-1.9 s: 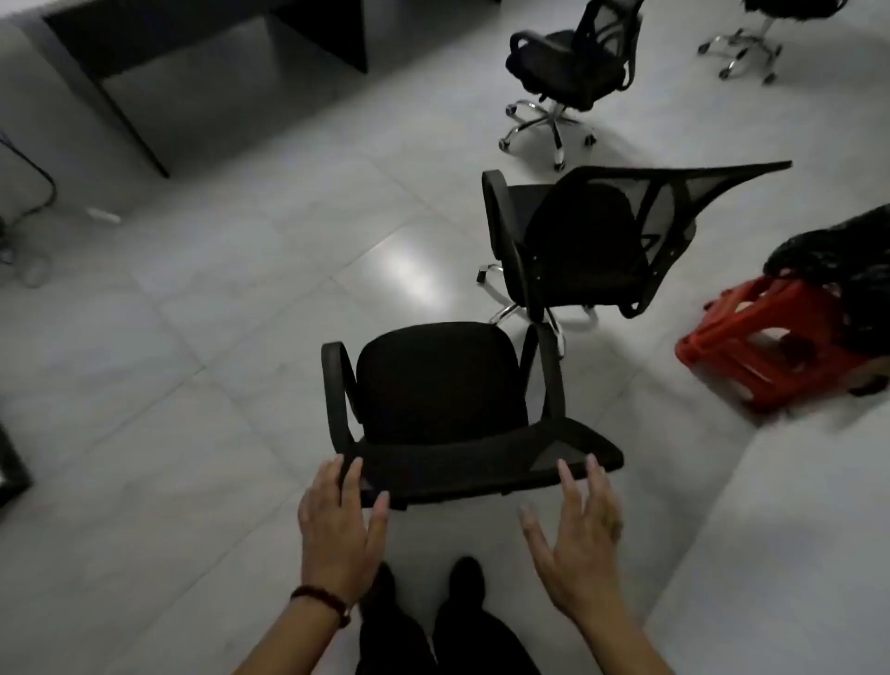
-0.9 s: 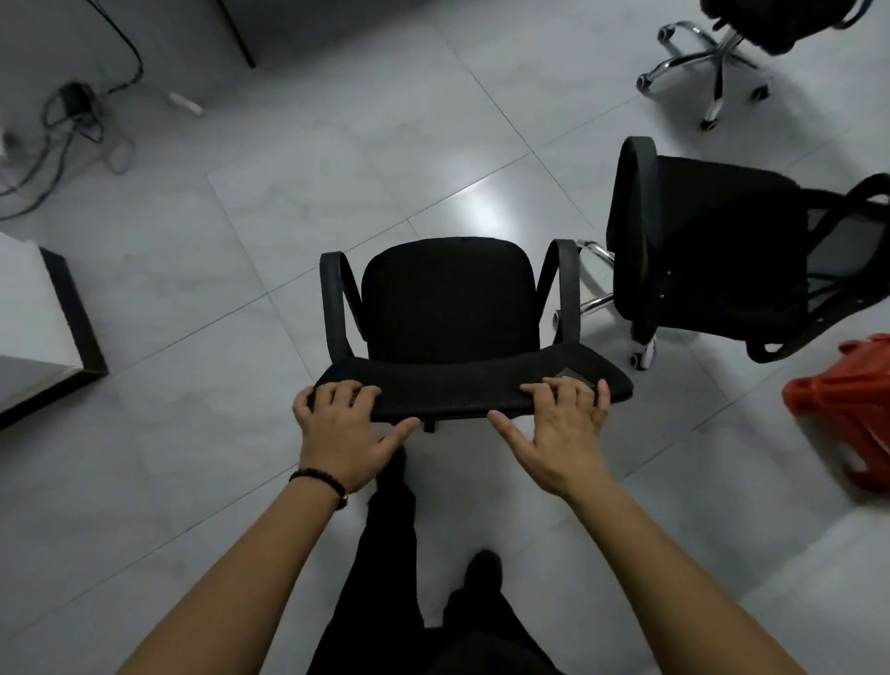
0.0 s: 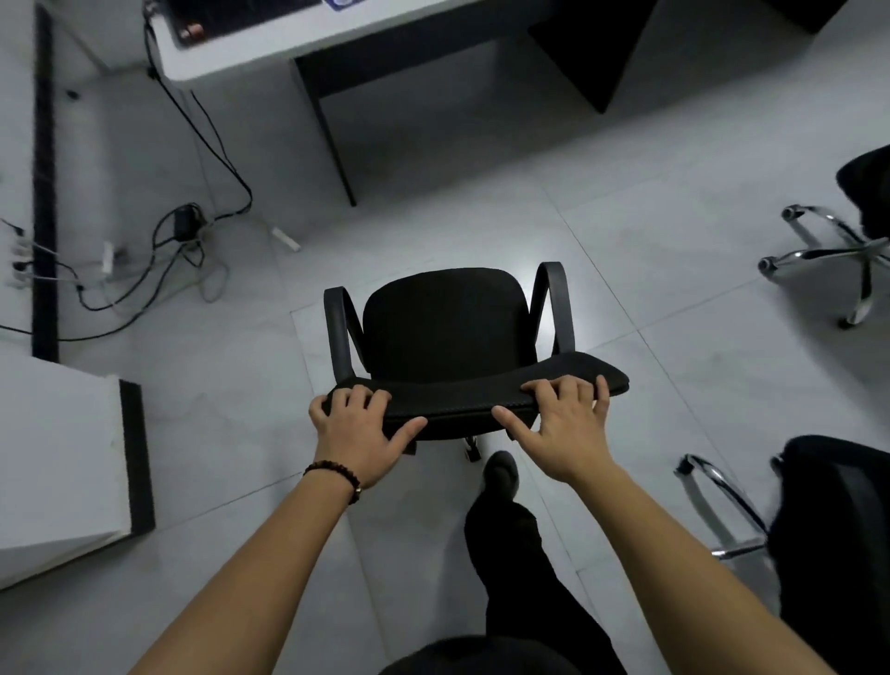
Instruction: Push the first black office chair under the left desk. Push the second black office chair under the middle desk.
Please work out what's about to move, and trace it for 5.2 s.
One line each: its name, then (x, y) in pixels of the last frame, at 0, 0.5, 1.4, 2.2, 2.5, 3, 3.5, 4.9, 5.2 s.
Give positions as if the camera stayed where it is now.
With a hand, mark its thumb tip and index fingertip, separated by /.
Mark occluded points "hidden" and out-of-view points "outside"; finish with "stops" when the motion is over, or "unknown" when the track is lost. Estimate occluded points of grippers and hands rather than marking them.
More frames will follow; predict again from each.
black mesh office chair: (451, 355) (417, 228) (411, 129) (414, 132) (453, 159) stops
black mesh office chair: (832, 550) (832, 550) (832, 550) (832, 550) (832, 550) (832, 550) (832, 550) (832, 550) (824, 568)
left hand: (416, 415)/(385, 404) (384, 230)/(359, 245) (393, 77)/(369, 105) (392, 69)/(371, 90) (353, 46)/(341, 51) (383, 188)/(383, 181) (604, 249)/(614, 230) outside outside
right hand: (502, 404)/(526, 387) (449, 219)/(475, 229) (443, 62)/(466, 81) (447, 51)/(462, 61) (451, 29)/(459, 29) (515, 213)/(532, 202) (719, 444)/(772, 446) outside outside

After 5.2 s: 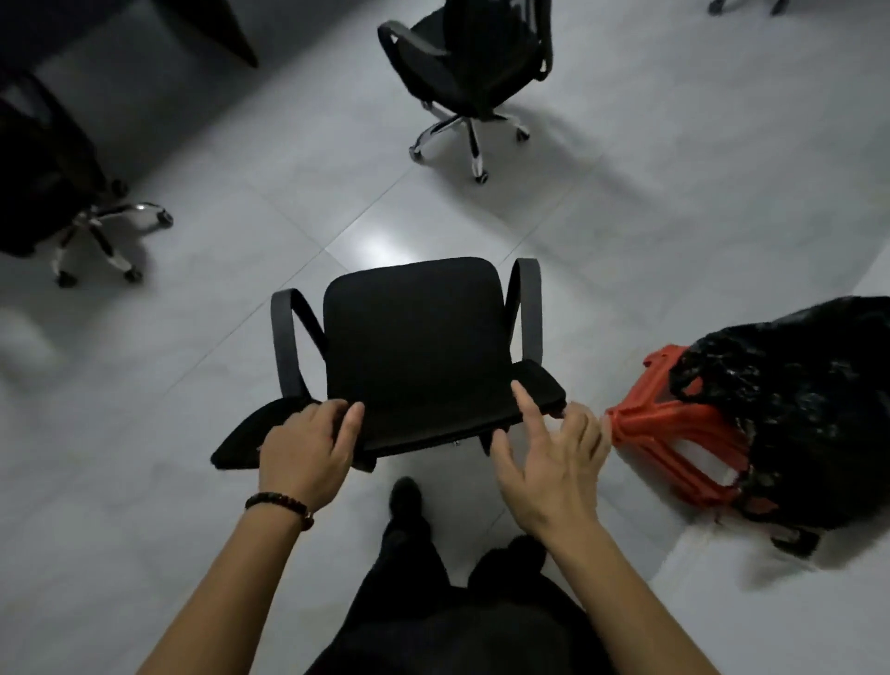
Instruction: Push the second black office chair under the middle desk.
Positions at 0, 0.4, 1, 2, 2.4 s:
black mesh office chair: (414, 369) (409, 331) (358, 243) (244, 177) (227, 110)
left hand: (357, 405)/(350, 415) (344, 334)/(340, 381) (286, 146)/(291, 185) (98, 20)/(118, 55) outside
right hand: (500, 429)/(522, 381) (462, 332)/(498, 316) (384, 121)/(399, 130) outside outside

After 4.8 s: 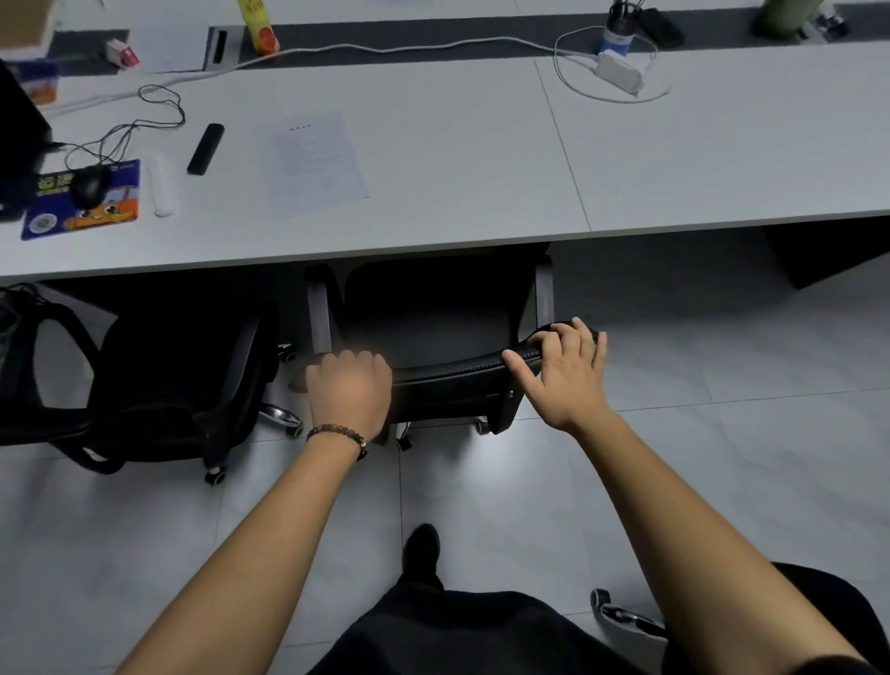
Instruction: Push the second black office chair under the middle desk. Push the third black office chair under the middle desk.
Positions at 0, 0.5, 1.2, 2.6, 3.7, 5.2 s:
black mesh office chair: (814, 612) (814, 612) (814, 612) outside (770, 541) (646, 316)
left hand: (374, 359)/(366, 391) (386, 518)/(388, 501) outside outside outside (799, 307)/(746, 314)
right hand: (513, 352)/(533, 345) (565, 556)/(571, 532) outside outside outside (880, 302)/(852, 296)

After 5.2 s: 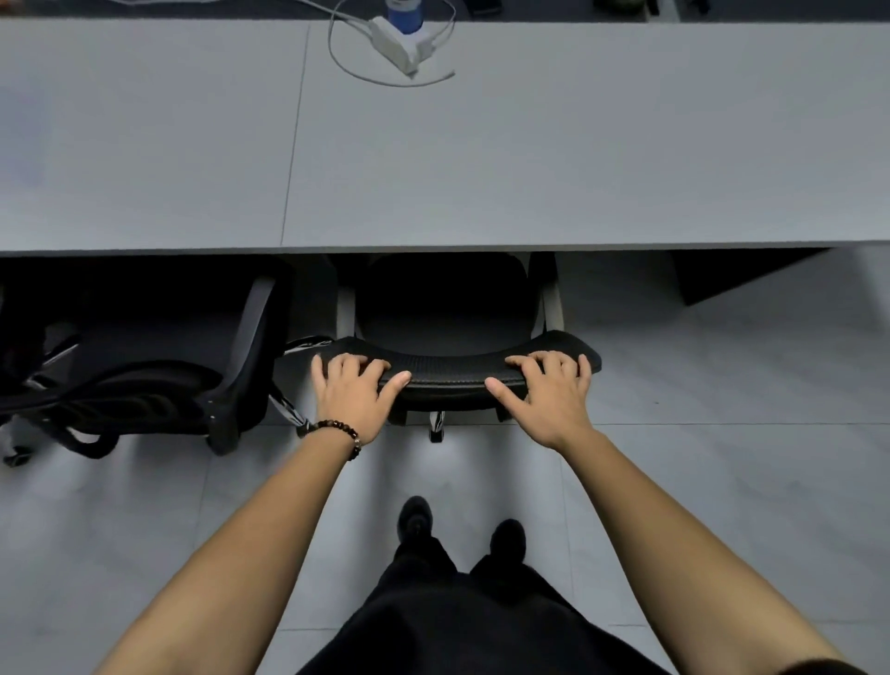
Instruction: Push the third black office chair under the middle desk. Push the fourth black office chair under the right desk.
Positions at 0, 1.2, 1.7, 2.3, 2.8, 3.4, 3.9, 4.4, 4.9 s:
left hand: (403, 373)/(384, 369) (373, 414)/(367, 392) (447, 534)/(451, 501) outside outside unknown
right hand: (495, 376)/(510, 358) (522, 420)/(537, 379) (642, 651)/(671, 618) outside outside unknown

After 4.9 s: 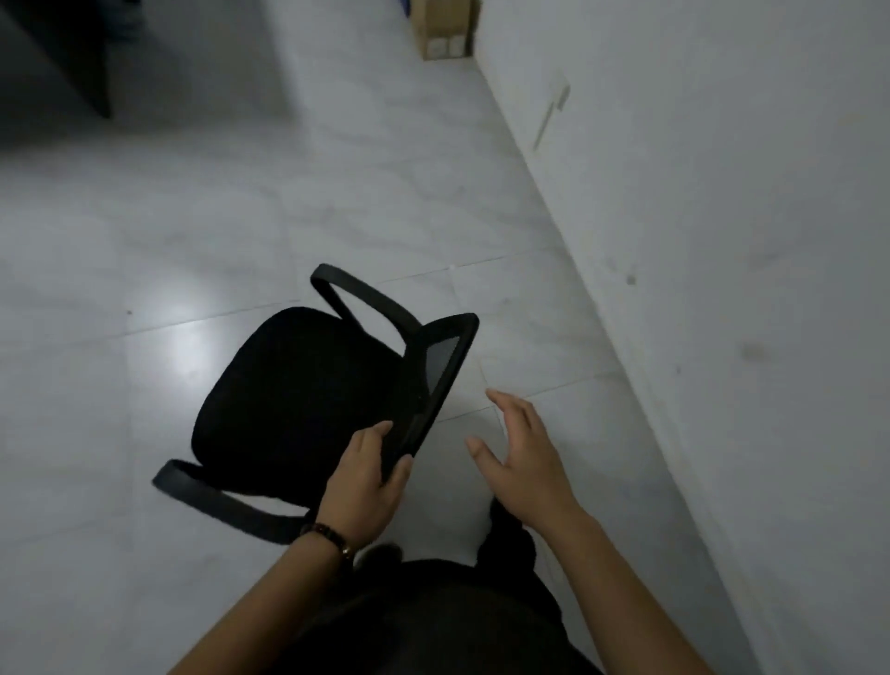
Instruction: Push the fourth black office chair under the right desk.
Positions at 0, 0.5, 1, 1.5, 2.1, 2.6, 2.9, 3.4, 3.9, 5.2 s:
black mesh office chair: (320, 411) (331, 410) (237, 396) (153, 320) (37, 225) outside outside outside outside outside
left hand: (408, 456)/(388, 419) (410, 467)/(376, 465) (236, 446)/(225, 451) (73, 330)/(70, 339) outside outside outside outside outside outside
right hand: (471, 435)/(487, 389) (429, 406)/(422, 382) (284, 371)/(285, 354) (140, 277)/(163, 273) outside outside outside outside outside outside

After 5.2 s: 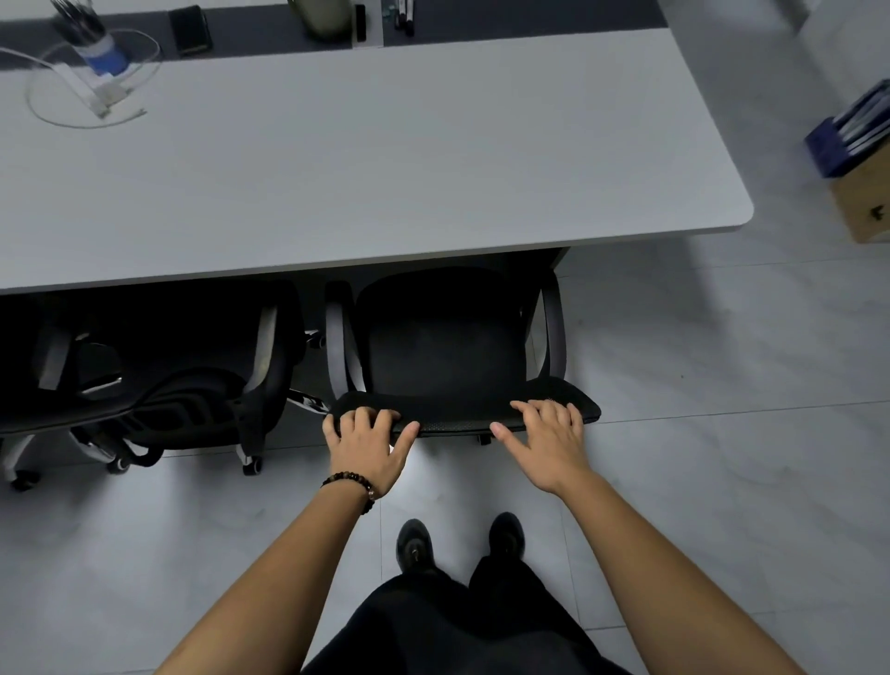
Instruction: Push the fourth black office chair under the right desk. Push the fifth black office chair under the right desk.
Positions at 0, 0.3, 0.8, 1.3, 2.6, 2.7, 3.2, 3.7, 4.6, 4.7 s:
left hand: (412, 424)/(395, 422) (391, 414)/(389, 409) (494, 498)/(491, 467) outside/(878, 377) outside outside outside outside outside outside
right hand: (497, 423)/(514, 401) (508, 433)/(530, 387) (695, 613)/(734, 576) outside outside outside outside outside outside outside

